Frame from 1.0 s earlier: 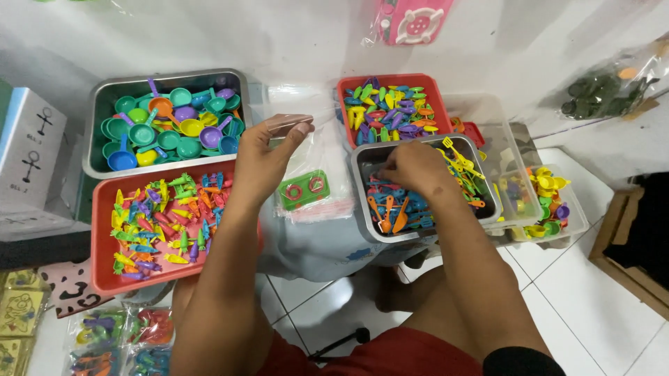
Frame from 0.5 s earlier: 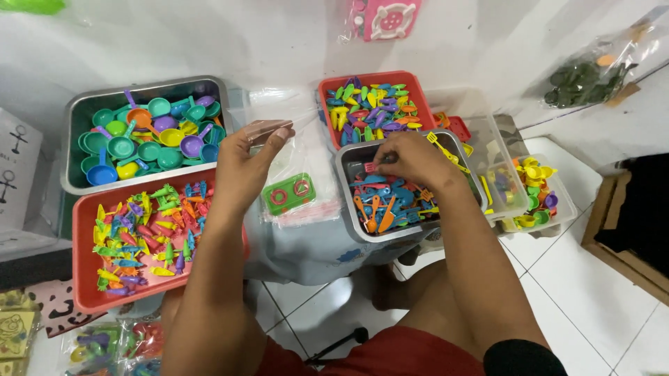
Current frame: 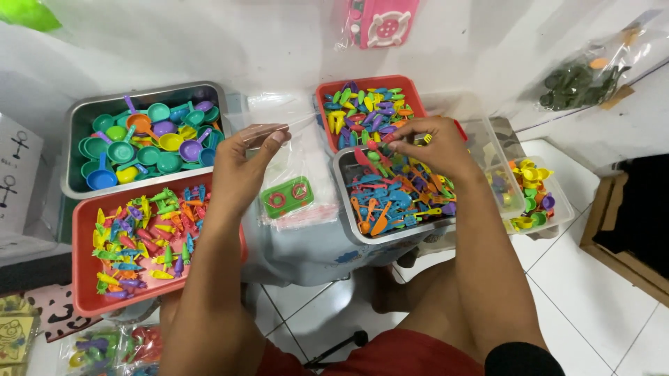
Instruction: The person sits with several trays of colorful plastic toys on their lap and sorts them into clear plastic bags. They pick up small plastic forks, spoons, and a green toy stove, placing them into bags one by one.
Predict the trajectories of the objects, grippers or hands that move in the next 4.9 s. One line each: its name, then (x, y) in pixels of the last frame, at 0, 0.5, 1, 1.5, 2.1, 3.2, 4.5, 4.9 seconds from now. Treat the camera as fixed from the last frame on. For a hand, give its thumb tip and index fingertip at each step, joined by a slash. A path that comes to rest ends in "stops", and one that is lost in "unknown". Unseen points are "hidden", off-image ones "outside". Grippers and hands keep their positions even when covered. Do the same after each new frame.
clear plastic bag with green toy stove: (285, 169) (285, 168) (282, 171) (281, 171) (280, 176) (276, 174) (273, 177) (269, 171)
red toy utensils: (374, 151) (378, 148) (379, 155) (368, 170) (364, 166) (298, 124) (281, 146) (274, 140)
left hand: (281, 135)/(286, 124) (283, 136)/(289, 125) (282, 138)/(287, 126) (282, 138)/(287, 127) (278, 132)/(282, 125) (274, 143)/(280, 133) (277, 148)/(280, 139) (264, 139)/(273, 138)
right hand: (394, 149)/(394, 139) (392, 148)/(394, 141) (398, 152)/(397, 134) (393, 173)/(375, 169) (377, 165)/(373, 156) (335, 119)/(332, 108) (302, 134)/(300, 122) (286, 158)/(296, 74)

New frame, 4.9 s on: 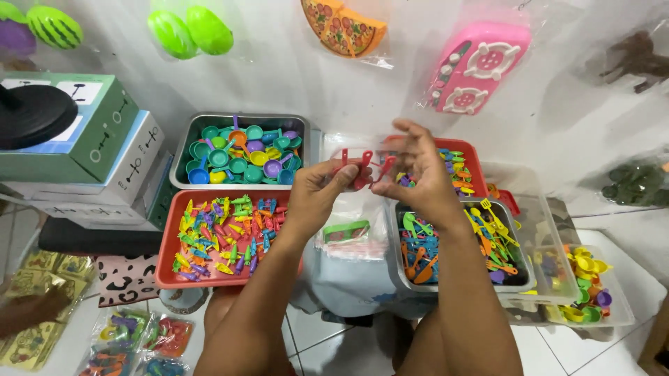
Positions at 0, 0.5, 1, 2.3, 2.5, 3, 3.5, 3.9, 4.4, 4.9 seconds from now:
clear plastic bag with green toy stove: (355, 193) (359, 203) (363, 204) (369, 199) (369, 195) (371, 196) (375, 192) (373, 190) (372, 187) (369, 176)
red toy utensils: (366, 170) (371, 177) (373, 182) (384, 177) (383, 179) (389, 181) (390, 184) (382, 188) (380, 185) (375, 192)
left hand: (359, 168)/(365, 169) (357, 167)/(364, 157) (352, 168)/(356, 152) (370, 190)/(378, 186) (370, 190)/(377, 184) (367, 183)/(377, 179) (377, 219)/(383, 195) (374, 212)/(378, 196) (375, 221)/(379, 206) (370, 212)/(374, 198)
right hand: (373, 186)/(394, 125) (385, 181)/(386, 170) (377, 187)/(378, 170) (407, 153)/(406, 143) (390, 165)/(394, 149) (402, 158)/(401, 150) (395, 165)/(401, 153) (398, 167)/(399, 140) (394, 166)/(395, 146) (397, 169)/(394, 152)

